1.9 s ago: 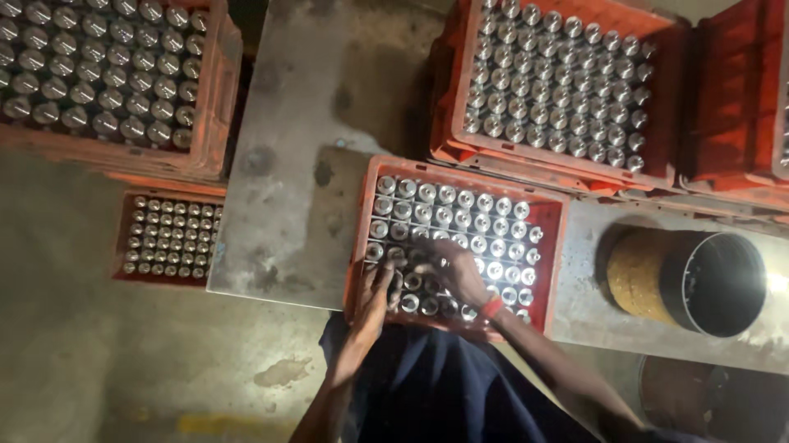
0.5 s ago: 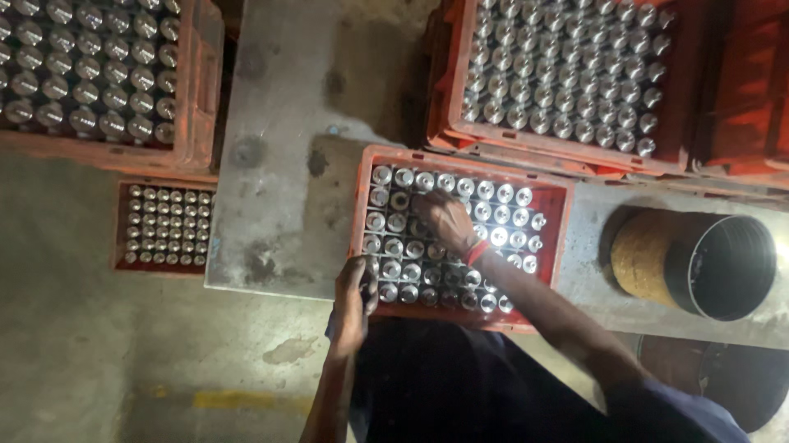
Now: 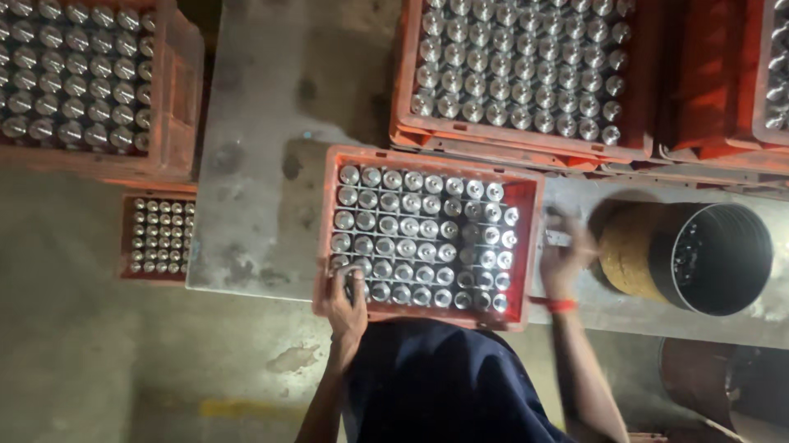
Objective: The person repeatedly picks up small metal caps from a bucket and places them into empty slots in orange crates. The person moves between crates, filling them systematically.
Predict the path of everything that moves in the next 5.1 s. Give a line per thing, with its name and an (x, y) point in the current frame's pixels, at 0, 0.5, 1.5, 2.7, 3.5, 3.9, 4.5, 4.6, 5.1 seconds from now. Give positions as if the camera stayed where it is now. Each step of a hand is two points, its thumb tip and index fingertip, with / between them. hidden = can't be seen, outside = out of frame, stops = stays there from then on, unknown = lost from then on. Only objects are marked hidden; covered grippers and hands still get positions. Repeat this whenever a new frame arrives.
handful of small dark metal caps: hidden hidden (704, 244) (363, 263) (386, 270) (393, 269) (367, 271) (368, 268) (397, 275)
left hand: (361, 272)/(356, 268) (354, 271)/(346, 269) (345, 267)/(334, 262) (352, 244)/(362, 246) (366, 247)/(378, 246) (380, 248)/(395, 248) (357, 254)/(369, 250) (359, 250)/(371, 251) (388, 249)/(405, 251)
right hand: (558, 226)/(560, 210) (658, 221)/(662, 220) (736, 218)/(717, 223) (407, 198)/(406, 183) (379, 270)/(380, 252) (402, 250)/(400, 237) (418, 181)/(409, 169) (414, 185)/(412, 171) (399, 260)/(401, 250)

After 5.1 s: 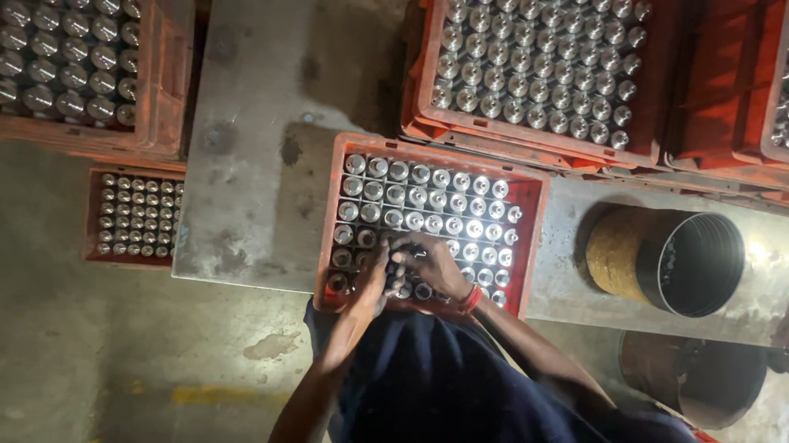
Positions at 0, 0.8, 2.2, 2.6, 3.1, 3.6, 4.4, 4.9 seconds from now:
handful of small dark metal caps: (393, 269) (375, 262) (373, 279) (408, 284) (387, 277) (407, 282) (408, 272) (393, 267)
left hand: (386, 243)/(403, 246) (373, 237)/(379, 243) (367, 251)/(379, 251) (398, 255)/(404, 258) (379, 249)/(390, 260) (403, 256)/(405, 255) (411, 252)/(410, 238) (390, 242)/(393, 246)
right hand: (398, 255)/(399, 245) (410, 204)/(410, 191) (412, 255)/(400, 237) (417, 263)/(412, 254) (423, 241)/(424, 231) (419, 257)/(413, 250) (417, 251)/(409, 252) (439, 212)/(430, 192)

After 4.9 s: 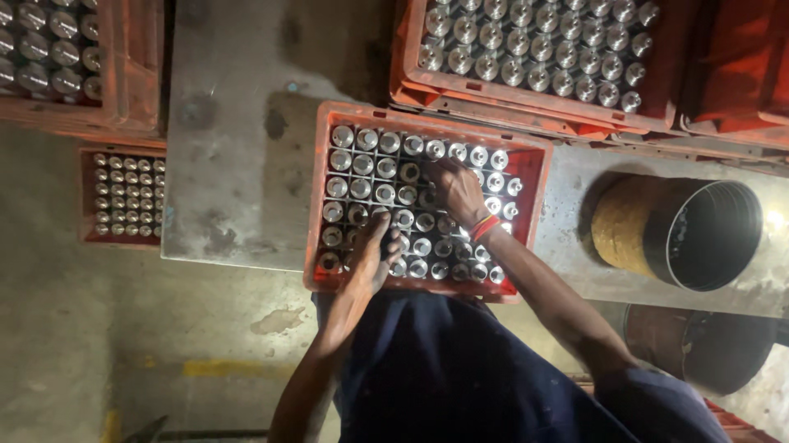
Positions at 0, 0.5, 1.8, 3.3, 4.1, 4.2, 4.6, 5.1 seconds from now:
handful of small dark metal caps: (388, 244) (378, 242) (392, 248) (395, 250) (400, 257) (399, 249) (403, 256) hidden
left hand: (385, 218)/(388, 222) (371, 207)/(379, 221) (394, 229)/(399, 218) (395, 226)/(399, 231) (399, 233)/(405, 236) (402, 226)/(413, 229) (405, 235)/(398, 231) (391, 234)/(386, 228)
right hand: (436, 185)/(426, 164) (438, 171)/(437, 157) (444, 174)/(448, 155) (445, 205)/(439, 192) (442, 233)/(434, 216) (442, 230)/(435, 213) (455, 246)/(453, 231) (482, 231)/(487, 220)

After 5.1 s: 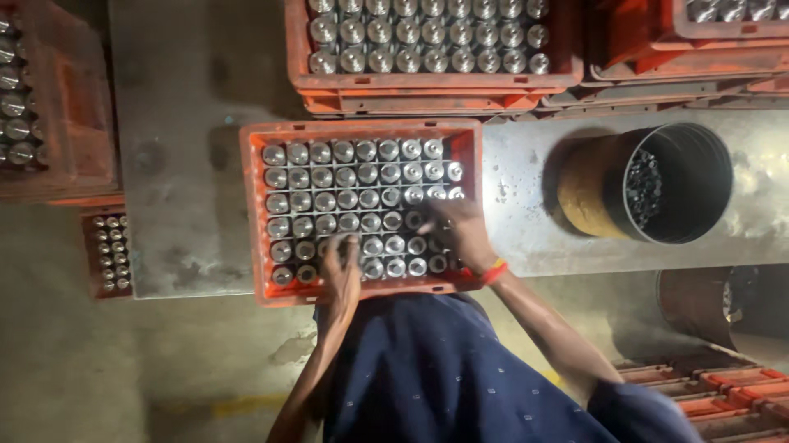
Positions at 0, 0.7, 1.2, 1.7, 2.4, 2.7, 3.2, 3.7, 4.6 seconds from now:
handful of small dark metal caps: hidden hidden (652, 179) (469, 226) (352, 240) (361, 244) (369, 231) (386, 235) (381, 216)
left hand: (352, 241)/(349, 236) (329, 247)/(320, 247) (327, 248)/(318, 248) (376, 238)/(387, 232) (341, 219)/(352, 223) (358, 216)/(364, 219) (365, 210)/(378, 213) (393, 211)/(404, 212) (382, 201)/(388, 197)
right hand: (446, 222)/(449, 211) (600, 140)/(610, 121) (671, 145)/(658, 147) (469, 205)/(466, 206) (434, 199)/(440, 192) (426, 213)/(416, 192) (422, 186)/(420, 174) (403, 211)/(398, 205) (400, 200)/(399, 180)

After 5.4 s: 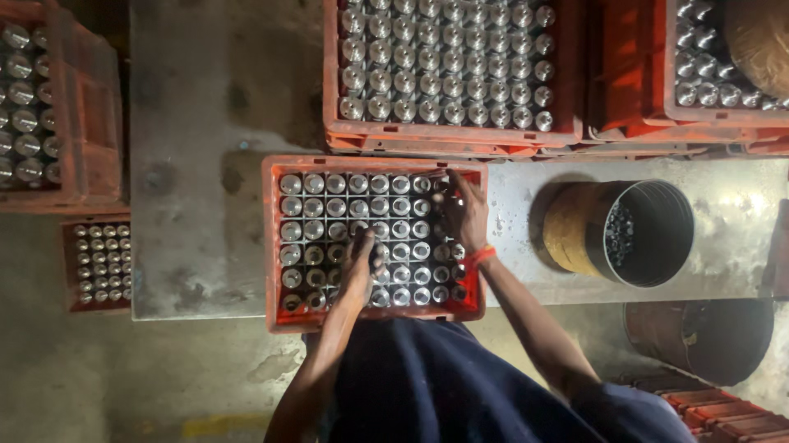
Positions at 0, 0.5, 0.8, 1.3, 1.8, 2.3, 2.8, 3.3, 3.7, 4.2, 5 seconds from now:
handful of small dark metal caps: (374, 257) (378, 263) (384, 263) (386, 272) (403, 281) (395, 277) (404, 278) (423, 281) (399, 273) (403, 277) hidden
left hand: (373, 232)/(381, 233) (378, 238)/(388, 243) (387, 244)/(396, 243) (380, 248)/(386, 248) (400, 258)/(409, 262) (396, 253)/(407, 249) (399, 260)/(408, 261) (426, 267)/(433, 258) (396, 254)/(401, 255) (400, 261)/(405, 251) (280, 268)/(248, 275)
right hand: (441, 202)/(449, 183) (446, 220)/(440, 208) (432, 229)/(437, 211) (446, 239)/(436, 225) (428, 269)/(426, 257) (437, 261)/(434, 244) (462, 266)/(458, 250) (438, 273)/(436, 258) (461, 238)/(456, 227) (437, 254)/(433, 240) (554, 208)/(570, 189)

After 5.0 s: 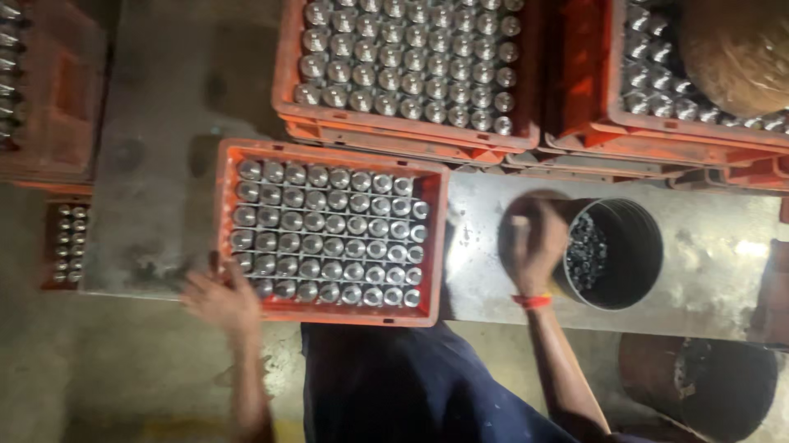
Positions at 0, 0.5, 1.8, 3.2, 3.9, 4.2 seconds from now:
small tan squeeze bottle: hidden hidden hidden (437, 201) (372, 249) (367, 254)
left hand: (234, 257)/(202, 261) (215, 236)/(201, 244) (219, 221)/(209, 232) (246, 228)/(219, 220) (225, 224)/(227, 220) (234, 226)/(235, 225)
right hand: (518, 220)/(536, 202) (565, 234)/(574, 219) outside (430, 206)/(462, 179) (366, 250)/(392, 216) (359, 261)/(388, 223)

